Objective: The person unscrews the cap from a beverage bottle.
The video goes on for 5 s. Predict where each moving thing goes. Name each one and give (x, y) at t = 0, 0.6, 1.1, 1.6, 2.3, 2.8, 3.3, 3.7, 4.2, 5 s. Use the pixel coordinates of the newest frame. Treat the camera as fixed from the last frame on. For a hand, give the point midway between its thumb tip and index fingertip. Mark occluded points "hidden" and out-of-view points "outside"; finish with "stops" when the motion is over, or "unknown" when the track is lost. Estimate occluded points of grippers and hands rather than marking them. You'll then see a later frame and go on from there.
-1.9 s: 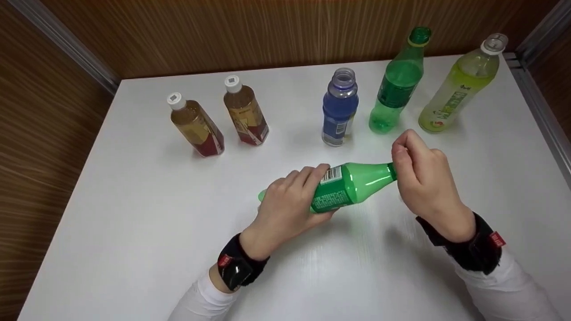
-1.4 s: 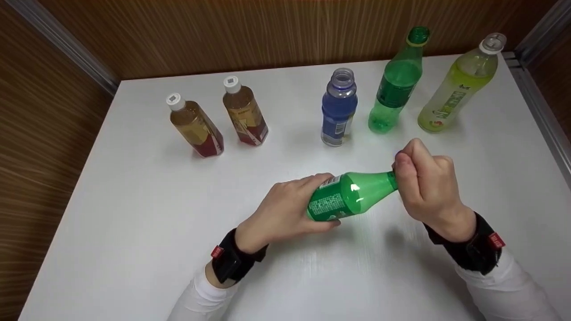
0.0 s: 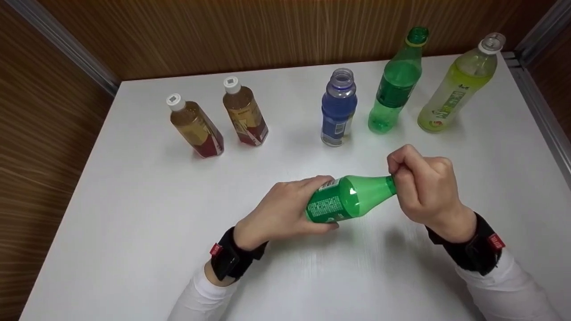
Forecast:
green soda bottle: (335, 201) (331, 190) (330, 199) (330, 187) (331, 194) (329, 185) (330, 196) (331, 200) (329, 186) (331, 207)
yellow bottle cap: hidden (395, 169) (396, 168) (396, 167) (395, 167) (394, 167) (396, 168) (397, 170) (398, 174) (398, 182)
left hand: (340, 203) (338, 192) (339, 201) (335, 189) (338, 195) (334, 185) (339, 197) (339, 201) (335, 187) (343, 210)
right hand: (404, 165) (399, 151) (396, 163) (395, 150) (393, 156) (392, 146) (390, 157) (393, 160) (387, 151) (399, 165)

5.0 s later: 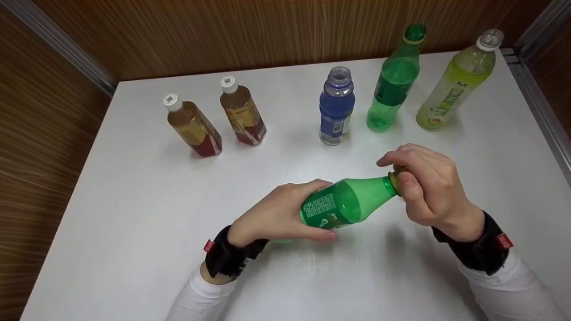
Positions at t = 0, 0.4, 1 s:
green soda bottle: (329, 206) (319, 184) (297, 159)
yellow bottle cap: (396, 181) (393, 162) (390, 141)
left hand: (341, 210) (334, 188) (312, 160)
right hand: (397, 164) (410, 142) (389, 139)

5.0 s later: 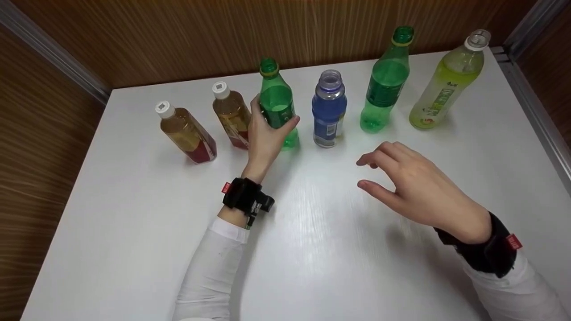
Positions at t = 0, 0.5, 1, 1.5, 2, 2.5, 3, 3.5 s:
amber tea bottle: (232, 118) (232, 118) (232, 118) (232, 118) (235, 118) (234, 118) (222, 129) (242, 153)
white bottle cap: (220, 89) (220, 89) (220, 89) (220, 89) (221, 89) (218, 90) (198, 99) (228, 114)
left hand: (283, 103) (273, 103) (250, 110) (234, 109) (236, 110) (235, 111) (225, 122) (246, 142)

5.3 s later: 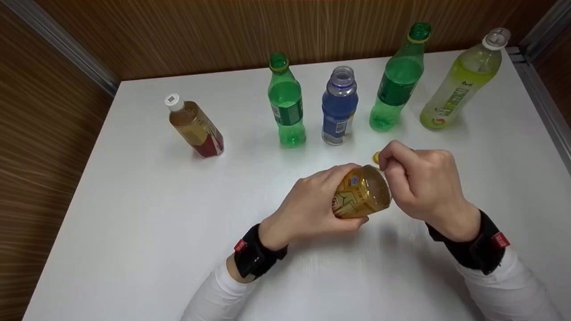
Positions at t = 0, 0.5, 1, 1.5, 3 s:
amber tea bottle: hidden (348, 204) (350, 186) (351, 185) (338, 179)

